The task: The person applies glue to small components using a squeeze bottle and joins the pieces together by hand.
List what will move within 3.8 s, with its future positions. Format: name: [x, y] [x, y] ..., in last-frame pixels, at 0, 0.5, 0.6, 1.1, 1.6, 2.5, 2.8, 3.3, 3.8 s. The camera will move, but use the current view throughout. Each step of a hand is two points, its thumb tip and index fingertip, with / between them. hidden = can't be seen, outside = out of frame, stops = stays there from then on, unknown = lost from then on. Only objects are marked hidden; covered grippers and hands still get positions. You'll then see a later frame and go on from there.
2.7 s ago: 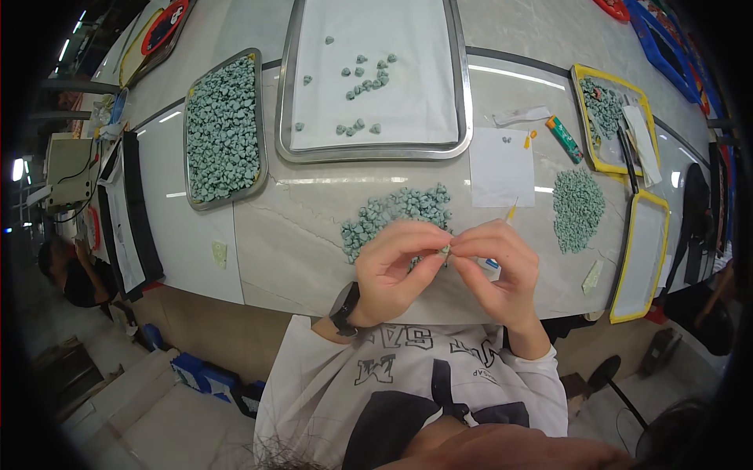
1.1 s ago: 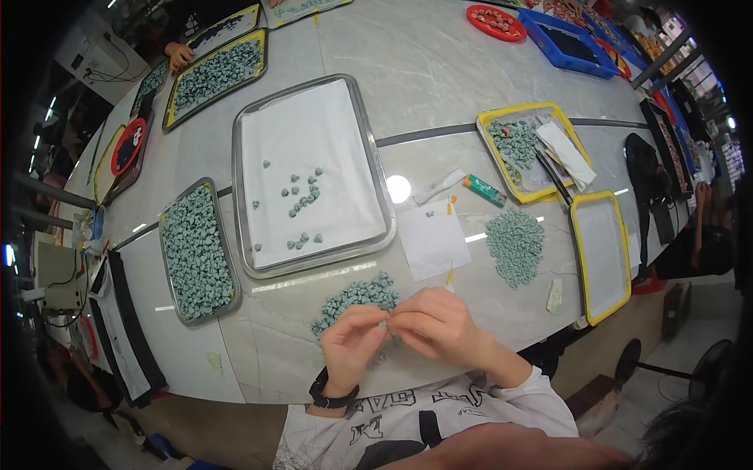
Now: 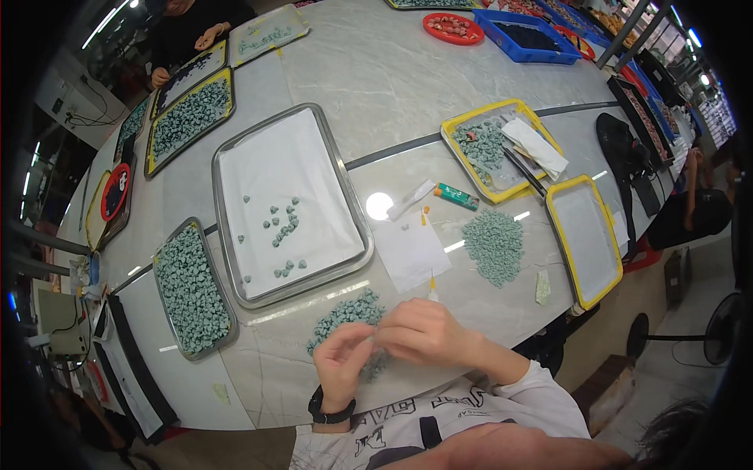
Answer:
small glue squeeze bottle with yellow nozzle: [433, 296] [433, 296] [433, 296] [433, 296] [433, 296] [433, 296] [433, 296] [432, 316] [440, 339]
green heart-shaped piece: hidden hidden hidden [380, 338] [383, 339] [308, 254] stops
left hand: [368, 343]/[368, 330] [369, 342]/[370, 329] [370, 343]/[371, 329] [367, 347]/[367, 330] [371, 348]/[371, 334] [313, 299]/[308, 277] [302, 347]/[292, 324] [309, 346]/[309, 335] [318, 346]/[318, 333]
right hand: [390, 344]/[384, 337] [392, 343]/[383, 335] [392, 343]/[383, 336] [391, 341]/[384, 333] [385, 341]/[383, 336] [565, 393]/[558, 376] [473, 344]/[475, 305] [434, 337]/[427, 300] [429, 358]/[431, 320]

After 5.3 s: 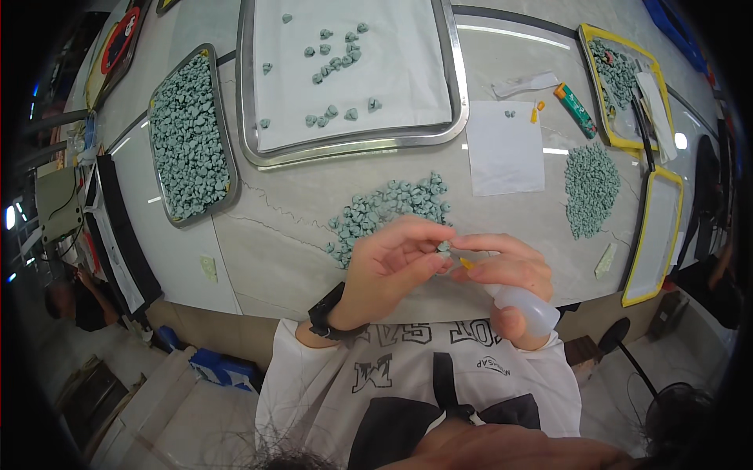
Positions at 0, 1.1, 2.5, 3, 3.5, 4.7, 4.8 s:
small glue squeeze bottle with yellow nozzle: [518, 305] [509, 239] [521, 246] stops
green heart-shaped piece: [445, 247] [431, 244] [425, 259] [443, 264] [447, 264] [455, 268] [454, 268]
left hand: [431, 259]/[446, 231] [420, 252]/[431, 228] [423, 270]/[431, 240] [437, 270]/[444, 235] [441, 272]/[448, 237] [444, 282]/[461, 254] [443, 281]/[460, 252]
right hand: [507, 315]/[473, 272] [530, 242]/[520, 214] [568, 175]/[572, 171] [578, 193]/[585, 185] [570, 184]/[575, 181] [470, 258]/[477, 249] [468, 264]/[475, 253]

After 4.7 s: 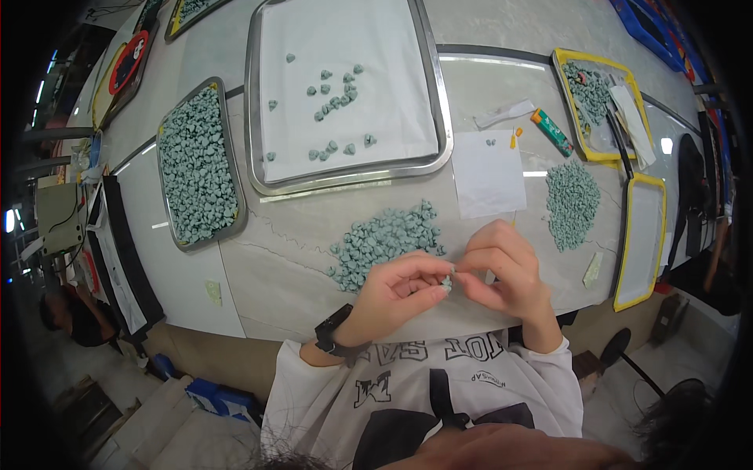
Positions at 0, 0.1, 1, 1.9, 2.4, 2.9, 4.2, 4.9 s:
small glue squeeze bottle with yellow nozzle: [506, 260] [506, 260] [506, 260] [506, 260] [506, 260] [507, 265] [511, 315] [498, 316]
green heart-shaped piece: [447, 282] [446, 282] [439, 275] [435, 275] [322, 107] stops
tiny green component: [454, 271] [454, 273] [444, 275] [439, 275] hidden hidden hidden hidden
left hand: [438, 297]/[452, 270] [437, 296]/[451, 268] [428, 282]/[441, 264] [418, 275]/[431, 260] [335, 205]/[332, 173] [324, 278]/[325, 253] [420, 269]/[429, 243] [426, 282]/[430, 256]
right hand: [460, 274]/[465, 264] [458, 278]/[464, 267] [449, 279]/[451, 271] [448, 276]/[453, 270] [499, 269]/[511, 228] [492, 286]/[506, 243] [495, 361]/[467, 284] [476, 330]/[456, 290]

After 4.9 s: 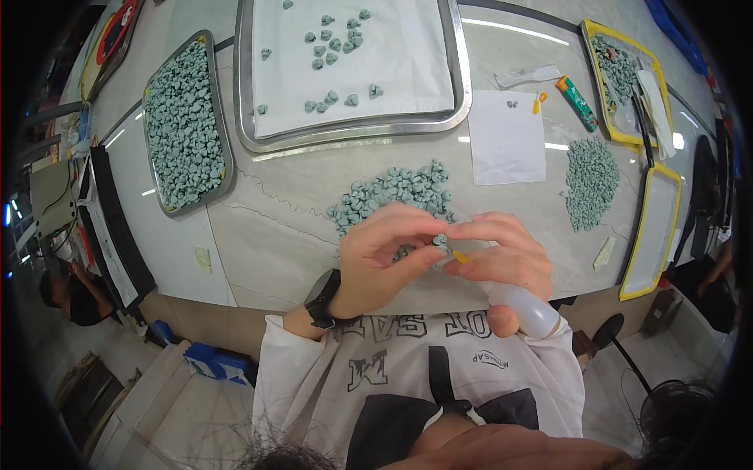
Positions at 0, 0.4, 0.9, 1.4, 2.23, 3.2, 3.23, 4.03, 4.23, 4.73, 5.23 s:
small glue squeeze bottle with yellow nozzle: [518, 304] [524, 306] [515, 206] stops
green heart-shaped piece: [440, 241] [441, 240] [444, 243] [444, 246] [450, 249] [454, 271] [455, 271] [454, 269] [456, 265] [452, 258] [455, 252]
tiny green component: hidden hidden hidden hidden [473, 260] hidden hidden [460, 268] [461, 263] [457, 257] hidden
left hand: [434, 255]/[441, 225] [433, 251]/[440, 224] [430, 256]/[445, 227] [430, 256]/[448, 229] [438, 267]/[454, 234] [444, 284]/[460, 259] [444, 286]/[460, 260] [445, 283]/[459, 261] [444, 277]/[459, 257] [439, 266]/[455, 249] [436, 255]/[455, 244]
right hand: [493, 319]/[470, 269] [494, 314]/[478, 268] [536, 218]/[533, 193] [570, 202]/[574, 197] [479, 263]/[487, 252] [455, 273]/[468, 263] [455, 274]/[468, 264] [461, 266]/[472, 262] [462, 263]/[473, 257] [465, 260]/[469, 253] [472, 258]/[472, 250]

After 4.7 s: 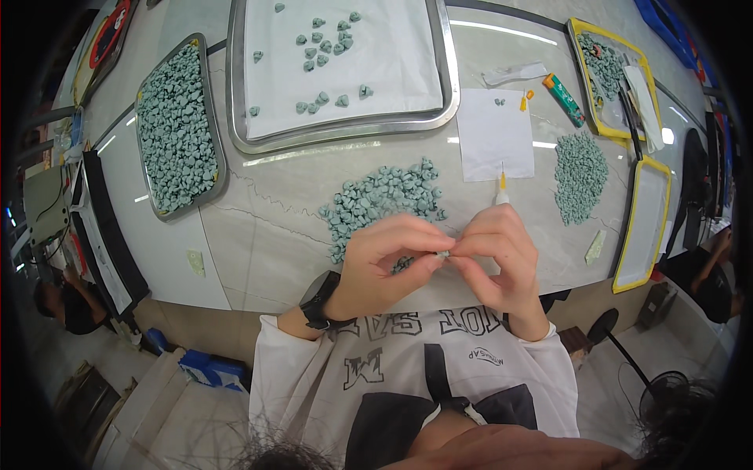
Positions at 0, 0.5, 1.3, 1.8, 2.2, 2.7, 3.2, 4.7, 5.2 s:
left hand: [431, 263]/[446, 245] [427, 252]/[446, 240] [425, 248]/[442, 234] [423, 249]/[435, 232] [419, 239]/[432, 227] [418, 240]/[432, 228] [418, 241]/[430, 227] [442, 229]/[455, 213] [344, 128]/[347, 103]
right hand: [456, 256]/[460, 248] [463, 254]/[463, 245] [455, 249]/[458, 241] [449, 247]/[454, 240] [445, 241]/[449, 233] [443, 239]/[447, 231] [443, 242]/[447, 233] [461, 218]/[466, 215] [448, 235]/[450, 217]

